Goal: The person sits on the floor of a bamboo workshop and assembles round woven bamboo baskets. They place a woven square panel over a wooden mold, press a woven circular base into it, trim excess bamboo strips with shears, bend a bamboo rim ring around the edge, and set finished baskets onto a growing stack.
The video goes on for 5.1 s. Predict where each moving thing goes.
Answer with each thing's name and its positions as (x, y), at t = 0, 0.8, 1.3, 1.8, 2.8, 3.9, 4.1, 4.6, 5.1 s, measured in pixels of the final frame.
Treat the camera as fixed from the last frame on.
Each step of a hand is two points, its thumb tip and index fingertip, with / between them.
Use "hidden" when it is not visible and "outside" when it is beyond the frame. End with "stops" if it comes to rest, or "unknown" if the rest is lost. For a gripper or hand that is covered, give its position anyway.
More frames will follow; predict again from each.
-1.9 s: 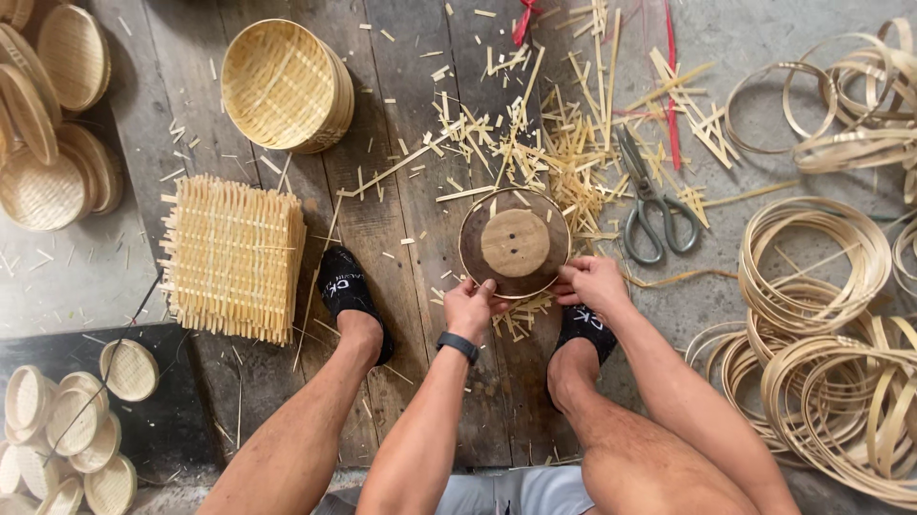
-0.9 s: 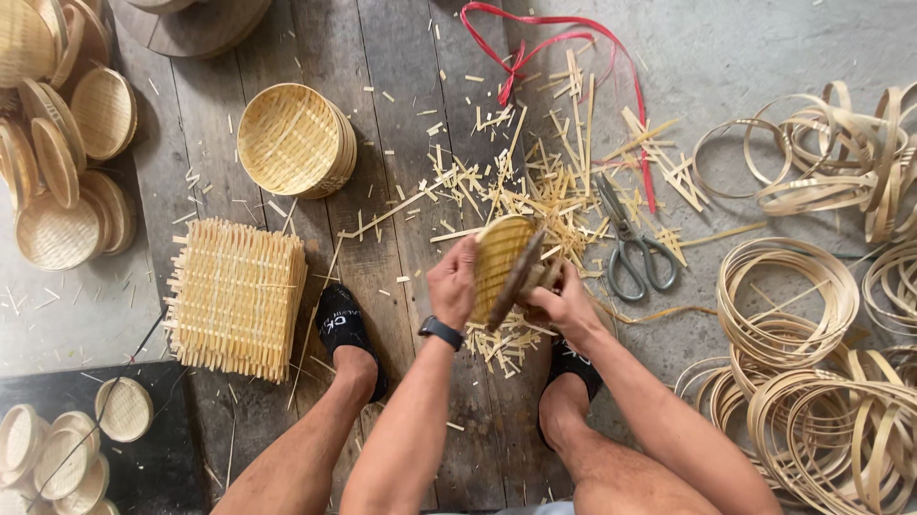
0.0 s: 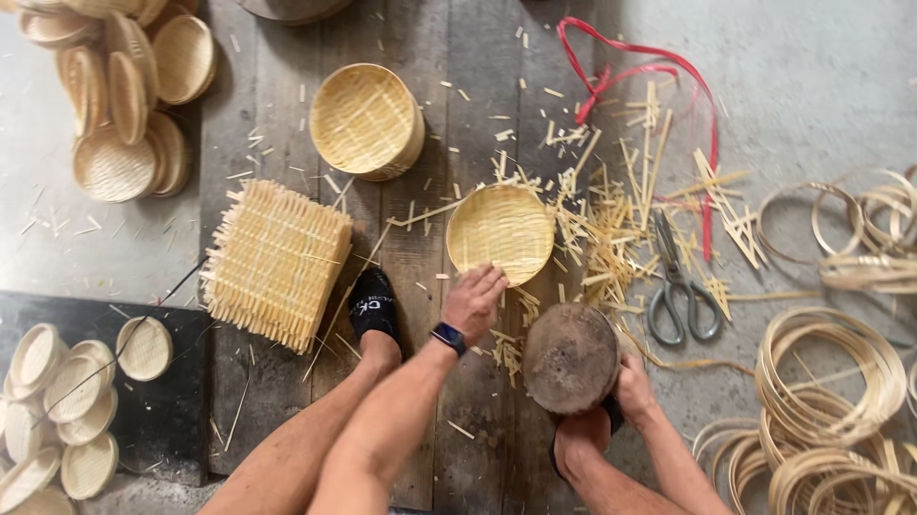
round wooden mold: (570, 358) (578, 359) (529, 311) (548, 307) hidden hidden hidden hidden hidden
round woven bamboo basket: (500, 235) (363, 116) stops
woven bamboo panel: (275, 263) (275, 263) (275, 263) (277, 267) (531, 304) (526, 300) (526, 302) (532, 312) (532, 312)
left hand: (493, 288)/(506, 276) (395, 164)/(396, 161) (396, 163)/(392, 148) (335, 282)/(281, 239) (498, 348)/(541, 325) (475, 288)/(464, 279) (473, 289)/(451, 272) (445, 272)/(416, 259) (438, 271)/(418, 258)
right hand: (607, 360)/(590, 348) (614, 358)/(598, 346) (557, 328)/(553, 307) (593, 325)/(589, 307) (590, 293)/(583, 288) (571, 300)/(585, 286) (594, 301)/(617, 285) (750, 420)/(794, 403) (815, 378)/(816, 376)

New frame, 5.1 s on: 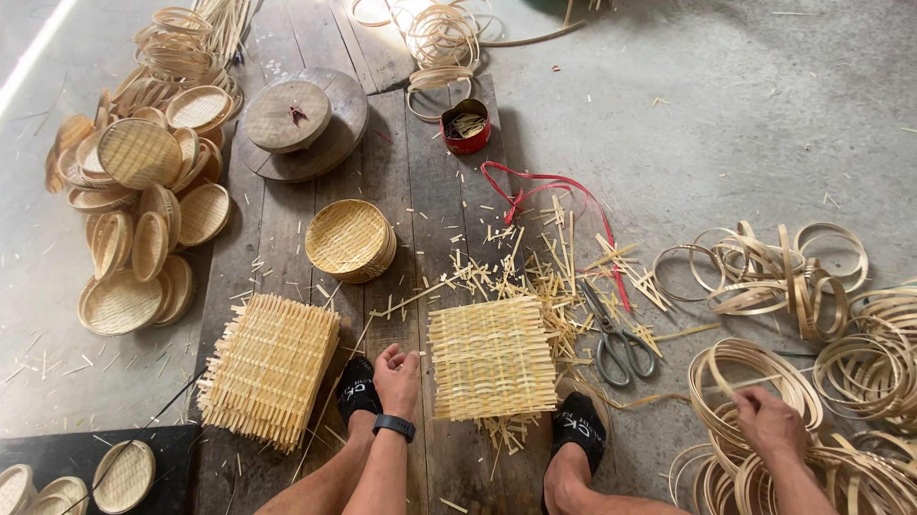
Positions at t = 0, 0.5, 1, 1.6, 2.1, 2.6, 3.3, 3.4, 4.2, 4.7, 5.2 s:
bamboo rim ring: (754, 396) (759, 410) (756, 414) (562, 366) (570, 440) (551, 435) (489, 342) (502, 348) (508, 360) (498, 357) (494, 366)
left hand: (414, 353)/(396, 346) (416, 357)/(403, 348) (426, 357)/(413, 345) (491, 317)/(507, 317) (471, 304)/(523, 341) (468, 307)/(482, 362) (409, 296)/(423, 314) (430, 297)/(440, 319) (447, 311)/(442, 337) (448, 349)/(447, 345) (449, 373)/(444, 363)
right hand: (738, 396)/(741, 396) (729, 413)/(737, 410) (731, 405)/(728, 406) (609, 353)/(617, 305) (541, 364)/(525, 353) (493, 365)/(483, 349) (568, 290)/(540, 300) (565, 294)/(542, 306) (563, 301)/(557, 324) (547, 347)/(550, 343) (540, 358)/(543, 350)

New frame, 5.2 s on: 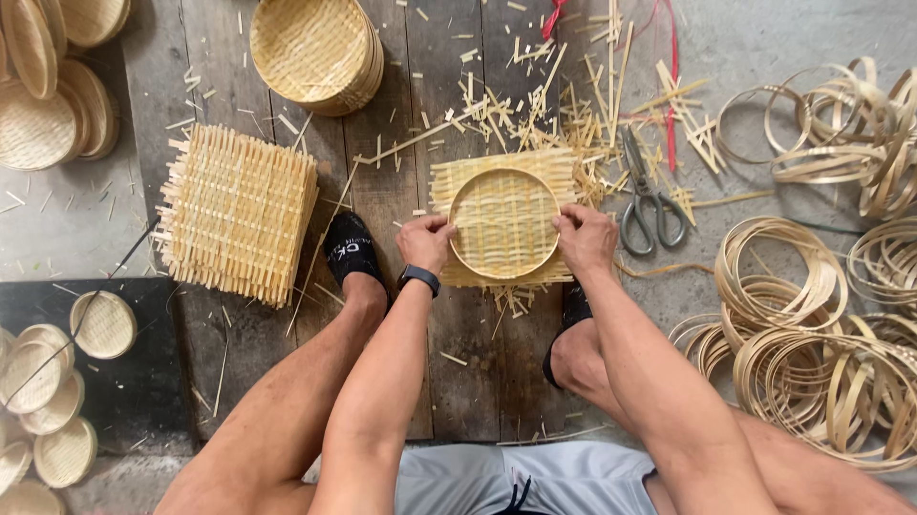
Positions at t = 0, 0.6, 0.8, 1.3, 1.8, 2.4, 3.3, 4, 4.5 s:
large metal shears: (645, 196) (645, 196) (645, 196) (645, 196) (645, 196) (645, 196) (645, 196) (645, 196) (638, 213)
left hand: (451, 228)/(444, 216) (450, 228)/(443, 218) (452, 228)/(445, 220) (455, 219)/(447, 217) (507, 178)/(507, 170) (505, 178)/(502, 176) (502, 180)/(498, 179) (488, 267)/(504, 254) (530, 252)/(507, 191)
right hand: (558, 218)/(563, 208) (556, 213)/(560, 207) (557, 214)/(563, 208) (559, 213)/(565, 207) (476, 284)/(476, 226) (482, 282)/(478, 231) (526, 178)/(520, 186) (658, 231)/(662, 219) (635, 258)/(654, 238)

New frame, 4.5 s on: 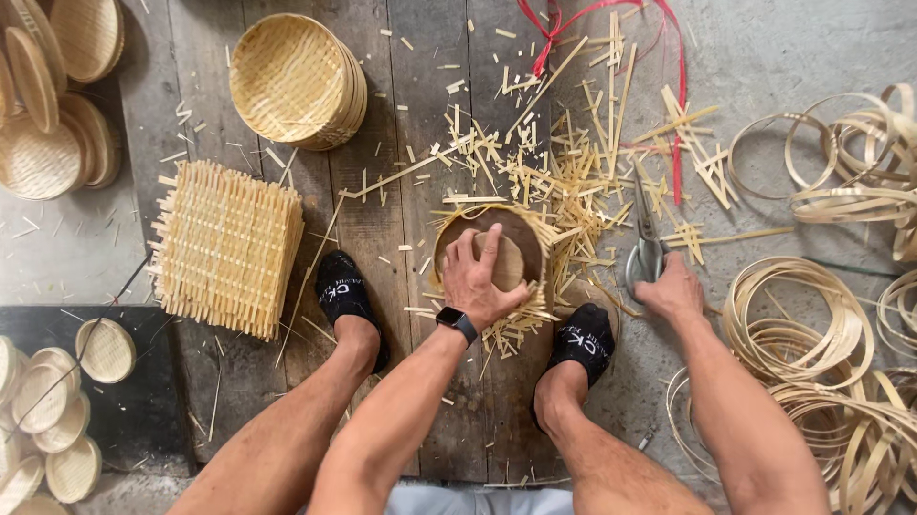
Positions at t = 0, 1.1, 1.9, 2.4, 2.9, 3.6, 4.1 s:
round wooden mold: (490, 255) (504, 271) (496, 274) (501, 272) (506, 276) stops
woven bamboo panel: (494, 263) (507, 274) (496, 277) (502, 275) stops
bamboo rim ring: (490, 257) (504, 271) (496, 274) (501, 272) (506, 276) stops
large metal shears: (646, 243) (588, 253) (580, 251) (582, 256) (586, 257) (576, 250) (583, 256)
left hand: (523, 289)/(497, 227) (523, 304)/(523, 242) (506, 325)/(525, 254) (517, 301)/(496, 241) (505, 313)/(519, 250) (528, 308)/(513, 242) (503, 318)/(529, 257)
right hand: (644, 288)/(667, 266) (616, 260)/(630, 255) (611, 256)/(617, 251) (612, 267)/(621, 264) (612, 259)/(623, 260) (596, 274)/(614, 252) (602, 269)/(615, 261)

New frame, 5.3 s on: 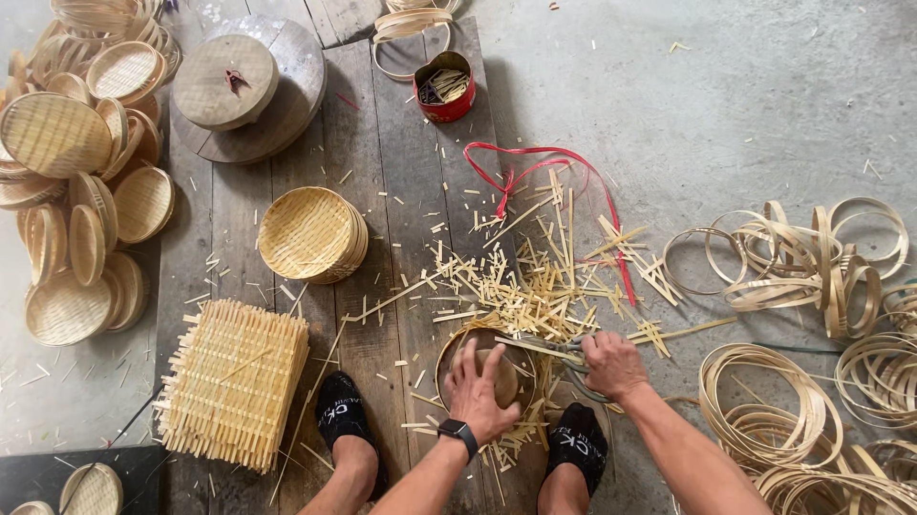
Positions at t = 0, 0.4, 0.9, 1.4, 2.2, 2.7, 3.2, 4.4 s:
round wooden mold: (487, 372) (489, 379) (489, 381) (489, 386) (490, 390) (486, 392) (488, 399) (494, 410)
bamboo rim ring: (487, 372) (489, 379) (489, 381) (489, 386) (490, 390) (486, 392) (488, 399) (496, 405)
large metal shears: (566, 353) (562, 358) (562, 357) (562, 356) (556, 359) (557, 364) (552, 365) (623, 331)
left hand: (513, 412)/(507, 347) (503, 416)/(515, 360) (504, 428)/(515, 364) (499, 432)/(519, 374) (511, 437)/(515, 371) (495, 443)/(512, 380) (486, 450)/(520, 394) (504, 358)/(498, 356)
right hand: (588, 356)/(592, 348) (581, 355)/(591, 355) (583, 364)/(591, 356) (588, 367)/(596, 356) (575, 384)/(588, 354) (575, 374)/(590, 359) (578, 369)/(592, 373) (539, 392)/(542, 391)

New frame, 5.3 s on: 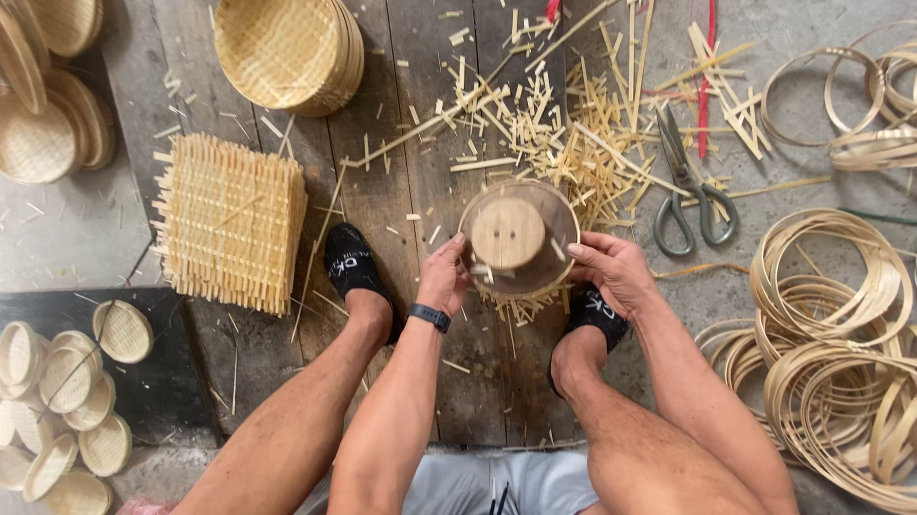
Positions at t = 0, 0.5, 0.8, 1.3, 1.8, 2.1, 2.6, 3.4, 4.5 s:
round wooden mold: (516, 236) (521, 229) (518, 221) (546, 232) (580, 275) (573, 275) (583, 272) (575, 262) (513, 200)
woven bamboo panel: hidden hidden hidden (525, 210) (468, 223) (463, 209) (273, 20) stops
bamboo rim ring: (519, 237) (523, 228) (514, 219) (533, 224) (468, 223) (463, 209) (273, 20) stops
woven bamboo panel: (228, 223) (228, 223) (228, 223) (228, 223) (228, 223) (228, 223) (228, 223) (228, 223) (222, 200)
left hand: (460, 238)/(469, 236) (486, 261)/(492, 258) (471, 248)/(473, 233) (496, 221)/(510, 199) (445, 202)/(419, 185) (501, 258)/(502, 239) (324, 84)/(328, 75) (394, 120)/(375, 93) (239, 218)/(226, 196)
right hand: (578, 251)/(570, 243) (563, 260)/(562, 262) (569, 248)/(584, 223) (547, 261)/(574, 218) (623, 294)/(592, 269) (619, 297)/(592, 275) (635, 288)/(612, 292) (618, 270)/(586, 252) (575, 243)/(561, 241)

